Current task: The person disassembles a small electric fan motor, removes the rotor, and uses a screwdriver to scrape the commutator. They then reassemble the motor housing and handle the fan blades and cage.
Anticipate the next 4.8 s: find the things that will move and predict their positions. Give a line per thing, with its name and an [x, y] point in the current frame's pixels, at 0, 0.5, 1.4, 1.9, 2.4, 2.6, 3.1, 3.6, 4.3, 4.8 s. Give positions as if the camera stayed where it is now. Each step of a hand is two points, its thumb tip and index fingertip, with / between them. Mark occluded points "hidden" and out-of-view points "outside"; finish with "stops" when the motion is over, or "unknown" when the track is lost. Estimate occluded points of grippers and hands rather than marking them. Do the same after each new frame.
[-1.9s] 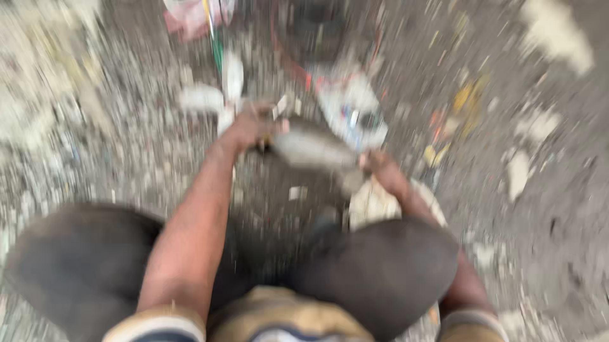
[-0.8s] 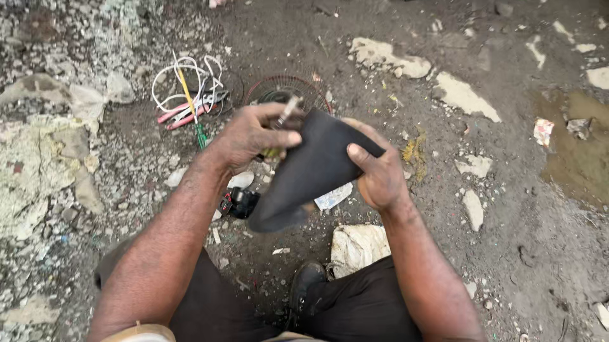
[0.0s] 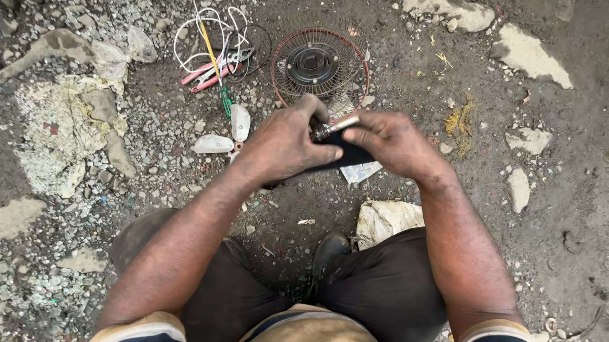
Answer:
motor rotor with yellow core and steel shaft: [319, 135] [298, 140] [301, 131] [291, 121] [297, 130] [286, 140] [285, 142] [284, 146] [301, 132] [305, 137]
large black sandpaper sheet: [343, 154] [327, 106] [334, 124] [321, 139] [303, 169] [304, 158] [306, 153] [314, 135] [317, 147] [324, 134]
left hand: [331, 158]/[323, 129] [312, 167]/[307, 136] [311, 150]/[313, 119] [309, 140]/[301, 106] [313, 152]/[312, 112] [298, 120]/[291, 129] [298, 126]/[294, 133] [285, 119]/[289, 144] [312, 155]/[308, 124] [315, 155]/[313, 126]
right hand: [348, 137]/[340, 130] [357, 120]/[347, 113] [331, 139]/[331, 126] [327, 135]/[318, 114] [325, 135]/[319, 124] [318, 140]/[318, 129] [322, 141]/[319, 130] [325, 140]/[319, 132] [324, 134]/[321, 125] [325, 152]/[321, 141]

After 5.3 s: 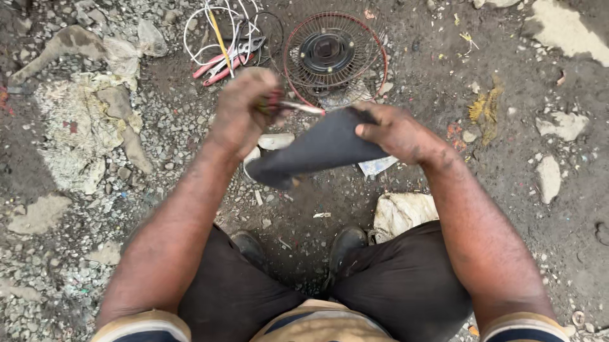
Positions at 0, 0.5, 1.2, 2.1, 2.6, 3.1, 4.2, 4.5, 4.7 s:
motor rotor with yellow core and steel shaft: [269, 102] [242, 113] [251, 121] [264, 133] [271, 135] [253, 135] [280, 154] [274, 148] [273, 139]
large black sandpaper sheet: [319, 147] [354, 79] [326, 97] [323, 169] [323, 176] [335, 166] [300, 174] [300, 190] [309, 161]
left hand: [274, 80]/[275, 82] [246, 67]/[267, 77] [269, 104]/[277, 78] [281, 121]/[290, 118] [289, 121]/[296, 119] [276, 115]/[281, 112] [311, 122]/[308, 135] [301, 123]/[297, 134] [298, 112]/[292, 120]
right hand: [357, 131]/[350, 111] [418, 80]/[403, 58] [384, 93]/[383, 70] [321, 132]/[310, 111] [316, 147]/[303, 126] [338, 137]/[330, 118] [309, 142]/[312, 136] [322, 139]/[323, 131] [342, 120]/[338, 100]

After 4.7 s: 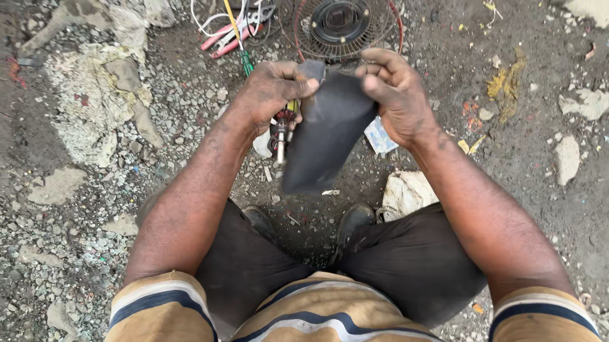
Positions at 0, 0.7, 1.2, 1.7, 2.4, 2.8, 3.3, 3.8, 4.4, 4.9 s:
motor rotor with yellow core and steel shaft: [288, 110] [288, 93] [311, 94] [343, 85] [350, 86] [354, 90] [348, 86] [352, 85] [356, 89] [358, 92]
large black sandpaper sheet: [328, 128] [331, 192] [317, 180] stops
small scrap of sandpaper: [311, 71] [300, 51] [365, 82] [391, 95] [406, 81] [387, 107] [388, 103] [393, 99] [390, 95] [391, 109]
left hand: [314, 82]/[307, 91] [299, 64]/[301, 69] [315, 60]/[324, 72] [342, 77]/[349, 82] [345, 72]/[357, 79] [358, 91]/[360, 84] [356, 101]/[353, 75] [361, 110]/[355, 70] [365, 116]/[358, 71] [368, 117]/[359, 75]
right hand: [360, 89]/[355, 70] [329, 158]/[328, 133] [370, 74]/[368, 69] [400, 84]/[396, 70] [410, 80]/[410, 61] [385, 102]/[386, 91] [396, 93]/[388, 74] [406, 90]/[394, 80] [400, 86]/[392, 79] [396, 94]/[384, 87]

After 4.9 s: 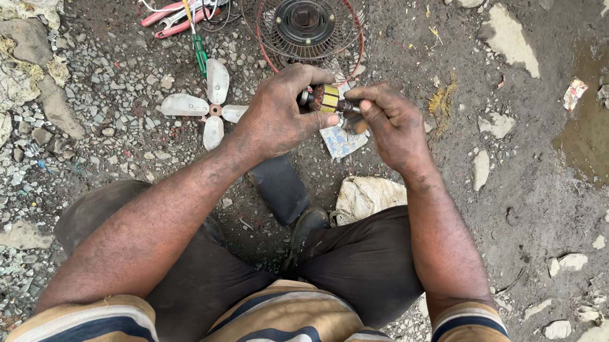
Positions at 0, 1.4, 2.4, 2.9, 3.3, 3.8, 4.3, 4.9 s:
motor rotor with yellow core and steel shaft: [328, 99] [327, 93] [327, 106] [326, 107] [325, 103] [322, 121] [327, 123] [328, 105]
small scrap of sandpaper: [358, 118] [366, 103] [372, 111] [371, 112] [370, 113] [369, 126] [371, 121] [364, 111]
left hand: [337, 125]/[330, 81] [338, 104]/[324, 85] [333, 101]/[323, 92] [337, 101]/[322, 97] [340, 109]/[321, 97] [330, 97]/[333, 112] [326, 90]/[333, 118] [345, 116]/[331, 97]
right hand: [363, 104]/[352, 95] [354, 112]/[360, 99] [357, 112]/[358, 104] [359, 108]/[360, 103] [359, 106]/[360, 105] [355, 118]/[363, 109] [352, 115]/[359, 107] [359, 109]/[355, 106]

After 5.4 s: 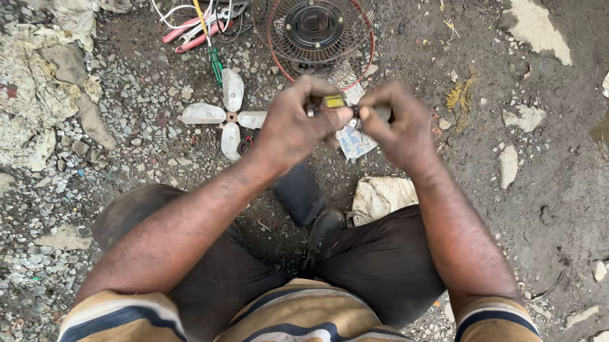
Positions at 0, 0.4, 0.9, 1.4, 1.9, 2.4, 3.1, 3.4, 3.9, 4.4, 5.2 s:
motor rotor with yellow core and steel shaft: [334, 105] [330, 107] [330, 128] [331, 109] [329, 127] [338, 108] [335, 105] [339, 109] [342, 112] [338, 115] [340, 108]
small scrap of sandpaper: [378, 114] [375, 116] [371, 129] [377, 126] [368, 130] [367, 124] [372, 120] [365, 124] stops
left hand: [348, 117]/[336, 99] [341, 112]/[331, 99] [341, 107]/[338, 120] [348, 119]/[331, 103] [337, 106]/[329, 112] [353, 125]/[339, 103] [348, 111]/[331, 95] [353, 116]/[333, 93] [355, 119]/[334, 94] [358, 130]/[338, 94] [354, 127]/[342, 96]
right hand: [364, 107]/[368, 107] [362, 108]/[365, 107] [358, 116]/[365, 114] [364, 108]/[369, 109] [356, 117]/[362, 116] [362, 109]/[367, 114] [364, 107]/[367, 110] [364, 108]/[366, 110] [364, 106]/[366, 108] [371, 107]/[370, 112] [366, 108]/[371, 111]

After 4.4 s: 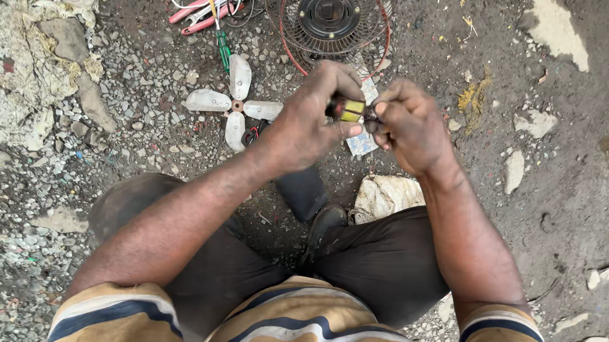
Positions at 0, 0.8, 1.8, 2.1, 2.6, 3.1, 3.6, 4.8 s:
motor rotor with yellow core and steel shaft: [351, 111] [355, 104] [357, 114] [360, 110] [353, 101] [354, 95] [348, 102] [357, 117]
small scrap of sandpaper: [376, 124] [379, 122] [383, 135] [382, 125] [380, 120] [392, 111] [384, 120] [383, 121]
left hand: [371, 129]/[353, 88] [368, 125]/[358, 91] [366, 127]/[355, 101] [368, 129]/[360, 100] [363, 118]/[355, 87] [364, 106]/[354, 80] [357, 107]/[351, 89] [368, 114]/[359, 84]

